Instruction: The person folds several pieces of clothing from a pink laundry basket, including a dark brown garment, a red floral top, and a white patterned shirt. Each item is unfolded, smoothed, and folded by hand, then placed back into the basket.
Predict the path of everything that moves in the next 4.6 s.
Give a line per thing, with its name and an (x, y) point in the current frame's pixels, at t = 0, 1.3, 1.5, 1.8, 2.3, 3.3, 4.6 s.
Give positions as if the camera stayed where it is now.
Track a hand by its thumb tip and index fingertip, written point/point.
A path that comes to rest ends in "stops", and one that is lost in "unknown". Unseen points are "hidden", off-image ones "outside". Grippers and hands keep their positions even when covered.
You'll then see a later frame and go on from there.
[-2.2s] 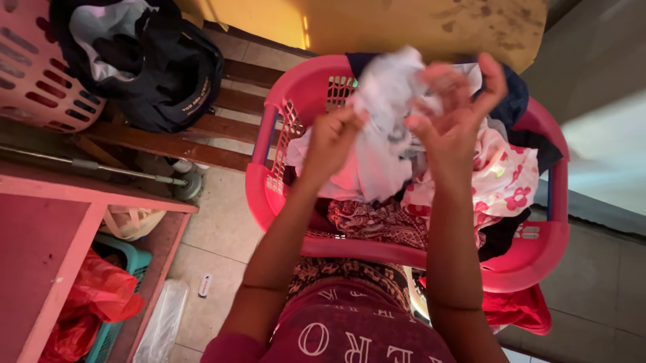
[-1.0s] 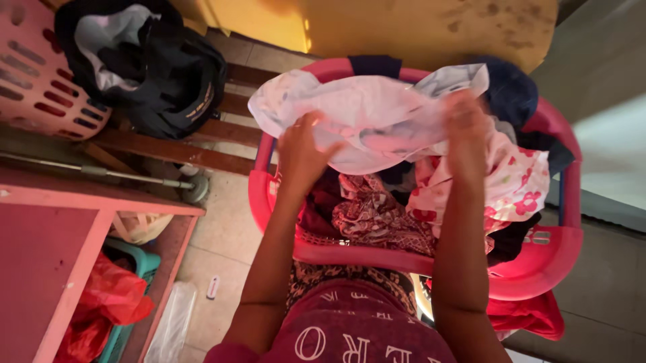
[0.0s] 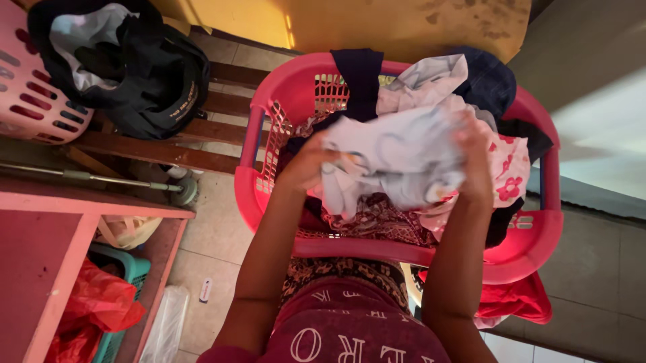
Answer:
white patterned shirt: (392, 161) (487, 235) (491, 236) (424, 158) (420, 193) (463, 179) (446, 161)
left hand: (344, 156)/(358, 132) (461, 200)/(476, 173) (443, 192)/(458, 184) (387, 132)/(411, 121) (378, 153)/(370, 147) (350, 123)/(351, 106) (358, 151)/(361, 136)
right hand: (438, 141)/(451, 115) (554, 251)/(557, 230) (578, 238)/(586, 229) (475, 200)/(507, 183) (503, 176)/(490, 160) (642, 204)/(603, 187) (533, 120)/(544, 96)

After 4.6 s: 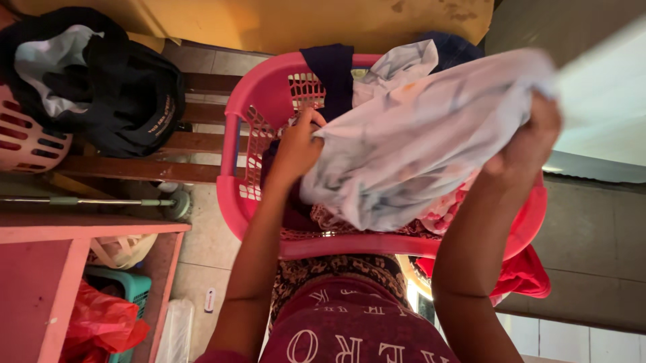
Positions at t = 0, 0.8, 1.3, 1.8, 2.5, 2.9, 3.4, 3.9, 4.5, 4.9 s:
white patterned shirt: (419, 141) (383, 131) (350, 142) (360, 153) (335, 139) (323, 139) (391, 150) (331, 76) (418, 163) (507, 224)
left hand: (332, 143)/(333, 127) (347, 157)/(325, 118) (286, 122)/(312, 84) (313, 132)/(300, 121) (253, 115)/(270, 83) (218, 100)/(169, 79) (327, 171)/(319, 155) (275, 120)/(256, 96) (372, 170)/(373, 137) (471, 244)/(507, 220)
right hand: (497, 87)/(507, 61) (450, 88)/(432, 55) (381, 142)/(391, 117) (423, 90)/(413, 73) (361, 133)/(369, 121) (402, 109)/(412, 99) (478, 89)/(479, 85) (433, 92)/(445, 84) (442, 189)/(456, 173) (513, 266)/(519, 264)

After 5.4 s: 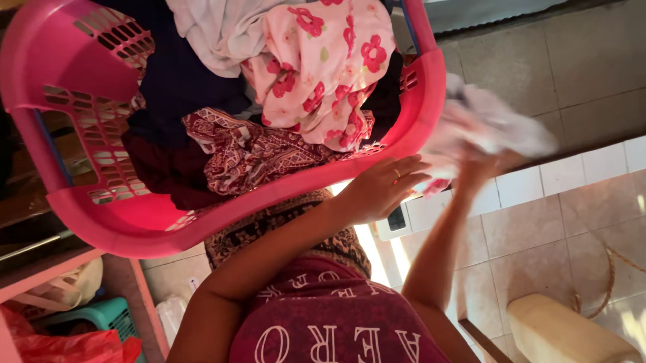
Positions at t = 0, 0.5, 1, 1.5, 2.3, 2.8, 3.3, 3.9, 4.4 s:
white patterned shirt: (479, 131) (458, 154) stops
pink top with red flowers: (323, 71) (323, 71) (128, 113) (129, 68) (181, 73) (174, 101) (183, 99) (164, 48) (200, 91)
left hand: (412, 195)/(431, 175) (310, 153)/(315, 132) (123, 115)/(144, 91) (22, 66)/outside (226, 83)/(211, 65) (42, 41)/(68, 22) (145, 86)/(135, 49) (184, 79)/(130, 45) (167, 31)/(191, 19)
right hand: (455, 145)/(457, 142) (403, 101)/(407, 81) (166, 145)/(148, 132) outside outside (215, 47)/(197, 36) outside outside (252, 84)/(238, 42)

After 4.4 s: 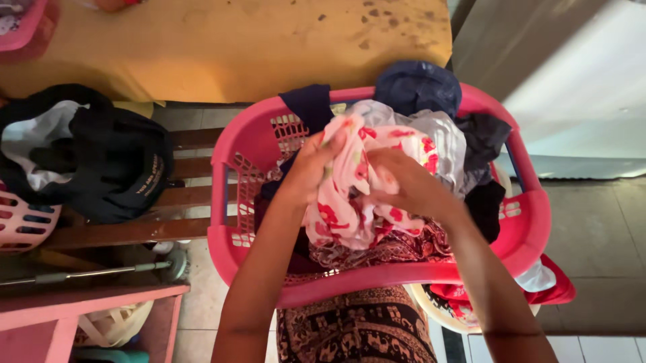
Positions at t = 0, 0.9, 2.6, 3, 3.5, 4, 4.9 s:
pink top with red flowers: (361, 182) (357, 183) (414, 148) (377, 185) (375, 168) (396, 173) (346, 178)
left hand: (340, 136)/(354, 131) (291, 148)/(300, 124) (316, 164)/(312, 147) (332, 178)/(342, 144) (323, 156)/(327, 138) (306, 145)/(292, 129) (299, 127)/(315, 117)
right hand: (383, 182)/(382, 151) (429, 153)/(429, 138) (555, 108)/(536, 91) (396, 162)/(420, 117) (430, 112)/(450, 89) (516, 103)/(503, 107) (377, 174)/(380, 159)

